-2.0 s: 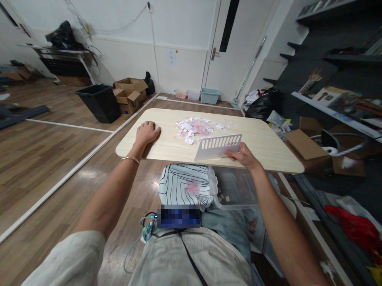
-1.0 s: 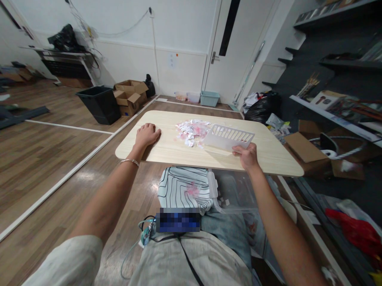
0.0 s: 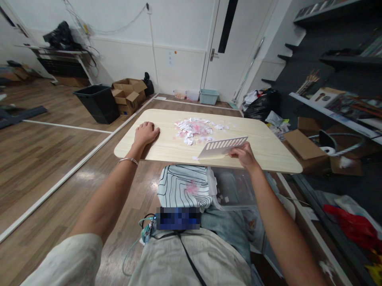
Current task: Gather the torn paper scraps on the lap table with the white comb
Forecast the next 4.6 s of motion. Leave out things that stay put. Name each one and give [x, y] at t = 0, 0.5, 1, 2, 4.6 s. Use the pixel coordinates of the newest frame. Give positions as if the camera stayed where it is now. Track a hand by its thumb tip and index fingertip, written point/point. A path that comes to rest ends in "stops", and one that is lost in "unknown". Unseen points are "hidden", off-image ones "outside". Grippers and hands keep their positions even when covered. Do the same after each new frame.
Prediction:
white slotted plastic comb: [222, 147] [221, 146] [221, 147] [249, 147] [251, 147]
small white paper scrap: [195, 158] [195, 158] [196, 158] [220, 154] [220, 154]
left hand: [158, 128]/[155, 127] [158, 128]/[155, 127] [158, 128]/[155, 128] [157, 128]/[154, 127] [139, 203]/[126, 221]
right hand: [229, 151]/[235, 148] [228, 150]/[233, 148] [229, 151]/[231, 150] [253, 151]/[264, 153] [253, 151]/[268, 150]

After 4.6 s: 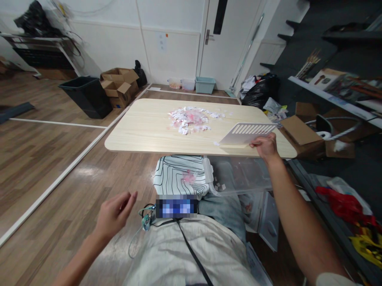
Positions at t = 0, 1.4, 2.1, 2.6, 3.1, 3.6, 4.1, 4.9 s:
left hand: [136, 195]/[124, 212] [138, 155]/[137, 142] [158, 197]/[156, 204] [170, 200]/[166, 195] [176, 201]/[176, 194] [169, 203]/[172, 199] unknown

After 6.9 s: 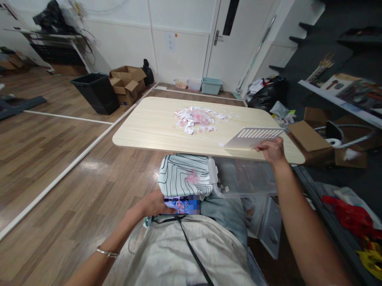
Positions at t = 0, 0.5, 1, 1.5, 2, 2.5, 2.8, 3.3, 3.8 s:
left hand: [175, 211]/[178, 196] [178, 213]/[173, 193] [176, 213]/[167, 196] [176, 211]/[163, 198] [172, 213]/[164, 194] [171, 214]/[167, 195] [174, 208]/[170, 191] stops

